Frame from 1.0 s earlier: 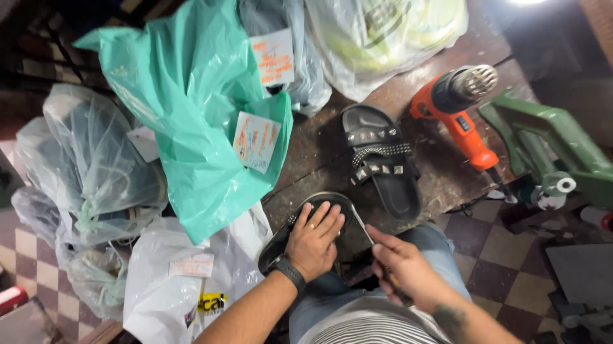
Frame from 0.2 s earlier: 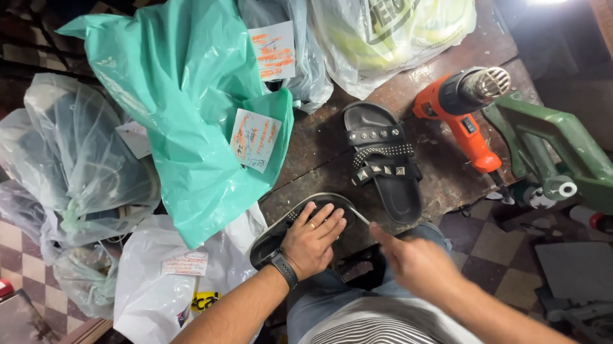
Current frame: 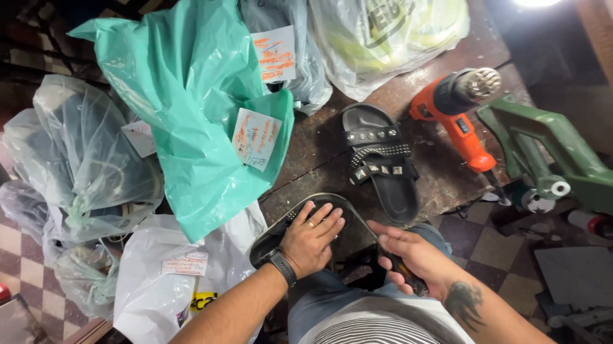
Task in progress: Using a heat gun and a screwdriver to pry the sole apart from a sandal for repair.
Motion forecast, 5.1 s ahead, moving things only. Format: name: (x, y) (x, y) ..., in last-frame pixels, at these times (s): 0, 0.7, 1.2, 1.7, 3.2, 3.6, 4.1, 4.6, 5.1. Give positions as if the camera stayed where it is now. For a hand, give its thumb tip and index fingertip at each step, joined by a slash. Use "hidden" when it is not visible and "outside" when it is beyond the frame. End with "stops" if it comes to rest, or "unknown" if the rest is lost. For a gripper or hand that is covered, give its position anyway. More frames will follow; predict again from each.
screwdriver: (387, 254) (383, 244) (385, 234) (385, 231) (383, 253) (385, 242) (381, 229) (379, 231) (371, 245)
left hand: (328, 244)/(344, 221) (330, 240)/(347, 225) (330, 241)/(347, 226) (329, 241)/(348, 229) (326, 242)/(343, 228) (325, 244)/(343, 226) (327, 243)/(343, 223) (324, 246)/(328, 207) (329, 236)/(328, 208)
right hand: (381, 241)/(369, 224) (388, 262)/(373, 233) (391, 250)/(373, 229) (394, 248)/(373, 227) (383, 258)/(369, 239) (385, 257)/(369, 233) (386, 240)/(368, 224) (392, 249)/(367, 227) (368, 248)/(355, 227)

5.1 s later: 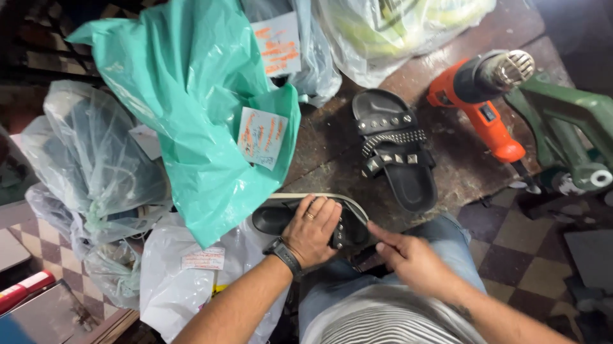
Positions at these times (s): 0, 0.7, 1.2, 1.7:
screwdriver: (387, 245) (386, 256) (394, 248) (383, 263)
left hand: (342, 237)/(340, 208) (330, 252)/(348, 227) (344, 247)/(339, 218) (337, 238)/(319, 217)
right hand: (384, 248)/(369, 226) (382, 253)/(369, 233) (397, 261)/(379, 235) (379, 258)/(368, 241)

